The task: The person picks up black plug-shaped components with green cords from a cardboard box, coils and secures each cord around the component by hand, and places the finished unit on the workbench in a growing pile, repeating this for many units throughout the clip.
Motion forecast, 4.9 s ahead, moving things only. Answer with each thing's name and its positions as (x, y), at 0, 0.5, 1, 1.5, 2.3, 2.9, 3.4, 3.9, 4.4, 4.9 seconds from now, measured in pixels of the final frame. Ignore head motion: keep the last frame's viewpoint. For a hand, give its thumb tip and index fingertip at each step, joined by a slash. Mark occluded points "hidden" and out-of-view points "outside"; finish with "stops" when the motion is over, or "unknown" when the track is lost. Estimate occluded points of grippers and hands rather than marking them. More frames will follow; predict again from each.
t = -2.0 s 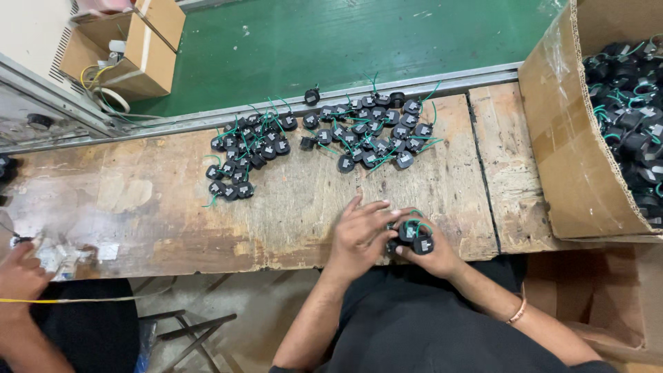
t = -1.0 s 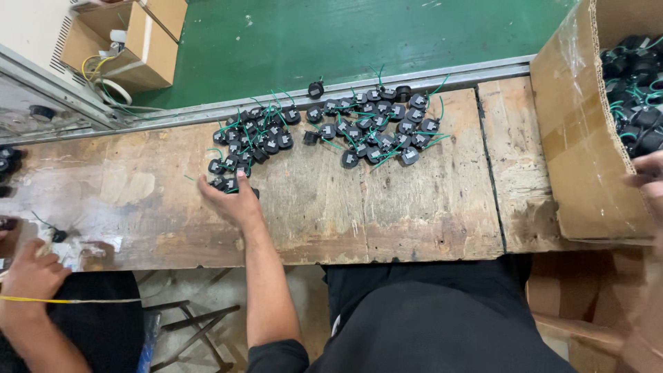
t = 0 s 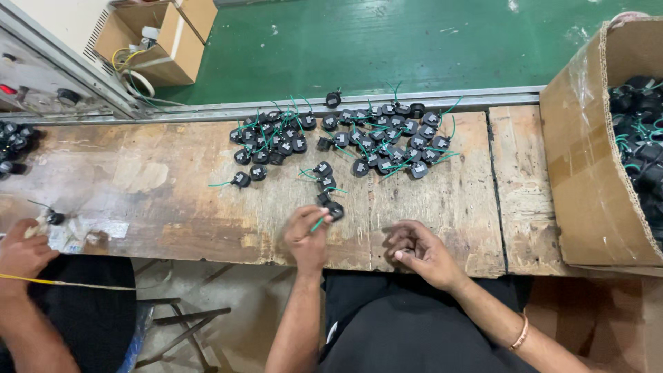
black component with green cord: (334, 210) (405, 251) (406, 258) (408, 252) hidden hidden hidden hidden hidden hidden
black component with green cord: (323, 199) (323, 199) (323, 199) (319, 212) (406, 255) (400, 252) (414, 244) hidden hidden hidden
black component with green cord: (327, 183) (327, 183) (327, 183) (327, 183) (327, 183) (327, 183) (354, 210) (406, 254) (400, 260) (397, 262)
left hand: (334, 217)/(331, 211) (397, 247)/(400, 240) (339, 216)/(333, 219) (330, 207)/(328, 199) (398, 256)/(391, 246) (346, 201)/(329, 186) (351, 210)/(351, 201) (404, 239)/(406, 232) (400, 250)/(386, 244) (305, 202)/(279, 191)
right hand: (397, 255)/(393, 228) (397, 262)/(392, 249) (392, 267)/(391, 253) (398, 259)/(389, 238) (390, 266)/(390, 248) (391, 263)/(387, 239) (400, 247)/(393, 239) (392, 271)/(396, 246) (389, 277)/(394, 253) (391, 281)/(390, 255)

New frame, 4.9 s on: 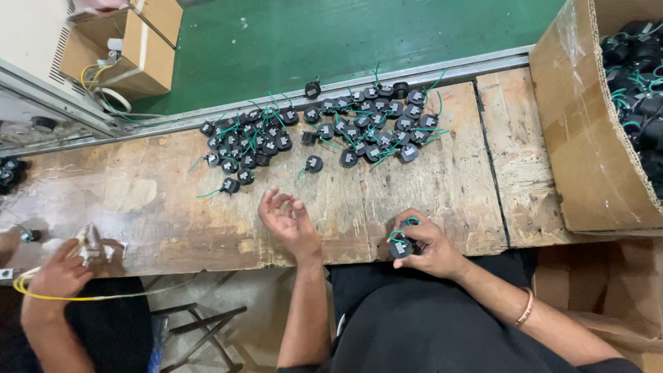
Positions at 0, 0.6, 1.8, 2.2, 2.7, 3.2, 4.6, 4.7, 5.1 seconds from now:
black component with green cord: (400, 248) (429, 242) (426, 239) (433, 246) (457, 213) (452, 218) (495, 228) (491, 232) (661, 285)
black component with green cord: (314, 164) (323, 165) (399, 242) (397, 241) (428, 211) (433, 204) (425, 213) (426, 216) hidden
black component with green cord: (312, 89) (312, 89) (312, 89) (314, 89) (413, 220) (416, 223) (401, 225) (403, 228) (605, 238)
left hand: (300, 198)/(272, 191) (335, 184)/(327, 169) (347, 161)/(342, 155) (322, 93)/(316, 79) (373, 199)/(379, 193) (406, 208)/(405, 204) (395, 218)/(390, 207) (394, 216)/(389, 204) (392, 202)/(386, 199)
right hand: (397, 267)/(393, 240) (399, 252)/(411, 239) (391, 258)/(388, 236) (390, 255)/(386, 233) (421, 227)/(411, 203) (427, 228)/(418, 201) (403, 236)/(403, 210) (404, 237)/(406, 211) (579, 249)/(626, 240)

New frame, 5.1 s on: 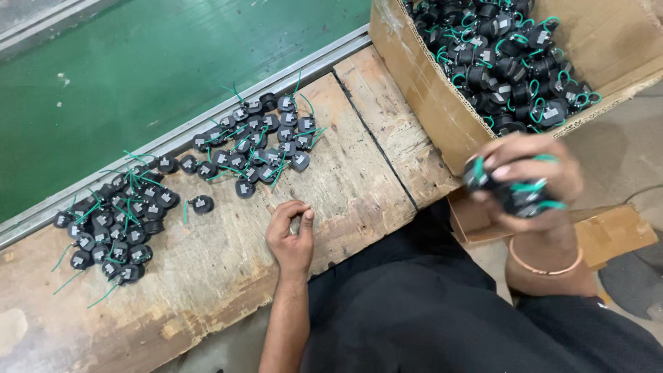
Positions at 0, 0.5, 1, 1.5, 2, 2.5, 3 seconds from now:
black component with green cord: hidden hidden hidden hidden (339, 234) (330, 224) (334, 213)
left hand: (313, 209)/(306, 208) (317, 207)/(311, 208) (315, 206)/(310, 207) (317, 206)/(310, 206) (328, 218)/(319, 203) (318, 219)/(325, 214) (326, 218)/(321, 213)
right hand: (469, 189)/(495, 169) (519, 99)/(537, 88) (444, 37)/(439, 18) outside (353, 214)/(346, 210) (329, 242)/(321, 201) (327, 233)/(322, 210)

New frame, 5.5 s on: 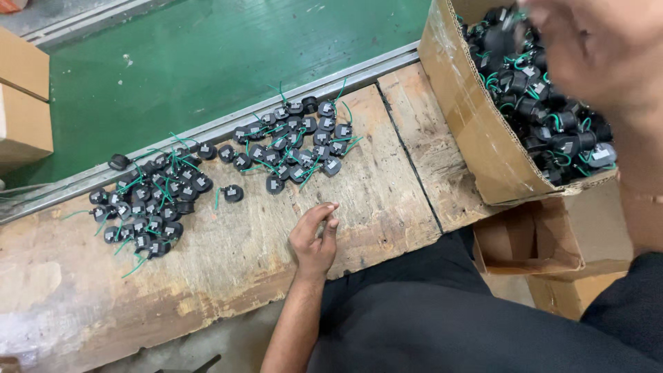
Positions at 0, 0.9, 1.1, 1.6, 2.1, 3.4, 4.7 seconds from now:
black component with green cord: hidden (353, 221) (359, 233) (370, 223) (380, 237) hidden hidden
cluster of black components with green cords: (151, 204) (151, 204) (151, 204) (151, 204) (151, 204) (158, 200) (290, 200)
left hand: (338, 216)/(331, 208) (343, 218)/(351, 208) (347, 219)/(350, 216) (369, 231)/(354, 223) (357, 228)/(343, 215) (168, 194)/(138, 185) (265, 239)/(248, 230)

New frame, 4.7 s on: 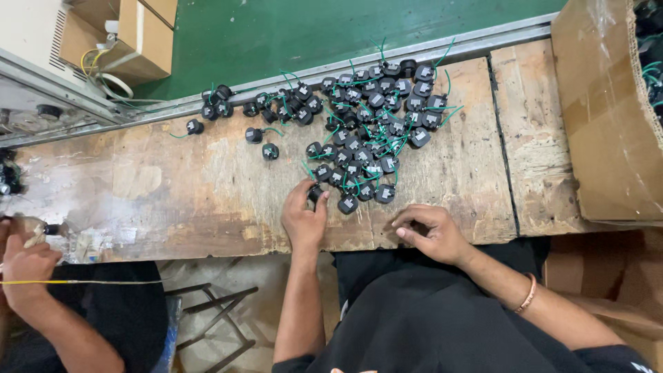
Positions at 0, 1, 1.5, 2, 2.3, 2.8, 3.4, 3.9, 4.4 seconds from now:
black component with green cord: (315, 194) (401, 235) (399, 234) (404, 234) (406, 229) hidden hidden hidden hidden
black component with green cord: (348, 204) (348, 204) (348, 204) (344, 203) (328, 209) (405, 238) (403, 237) (406, 228) (406, 228)
left hand: (323, 194)/(310, 182) (399, 218)/(399, 214) (399, 226)/(382, 223) (354, 202)/(337, 188) (336, 213)/(324, 206) (398, 229)/(404, 225) (398, 228)/(386, 231) (317, 197)/(305, 181) (301, 184)/(288, 174)
right hand: (402, 231)/(399, 227) (399, 247)/(399, 219) (396, 245)/(395, 221) (397, 243)/(391, 222) (397, 237)/(390, 218) (396, 251)/(394, 225) (394, 248)/(392, 223) (397, 237)/(395, 222) (393, 238)/(395, 225)

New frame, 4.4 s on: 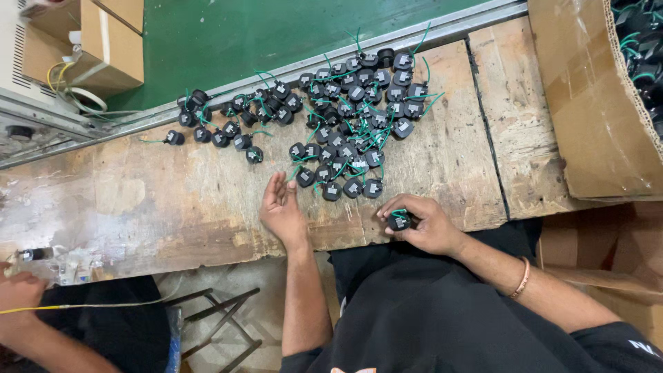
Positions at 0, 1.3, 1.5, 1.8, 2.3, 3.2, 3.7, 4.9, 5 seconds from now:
black component with green cord: (305, 177) (404, 211) (406, 219) (400, 227) (399, 229) (399, 230) (417, 215) (416, 221) (415, 221)
black component with green cord: (331, 192) (331, 192) (331, 192) (331, 192) (331, 192) (331, 192) (331, 192) (395, 215) (395, 213)
left hand: (290, 184)/(277, 175) (390, 221)/(384, 215) (401, 214)/(395, 208) (396, 213)/(391, 208) (397, 228)/(393, 218) (401, 220)/(385, 218) (315, 194)/(301, 181) (381, 217)/(377, 210) (383, 218)/(378, 211)
right hand: (387, 231)/(388, 217) (395, 226)/(388, 203) (390, 238)/(386, 214) (390, 246)/(386, 217) (391, 250)/(387, 223) (390, 243)/(390, 225) (399, 233)/(399, 220) (389, 232)/(390, 208) (390, 229)/(391, 206)

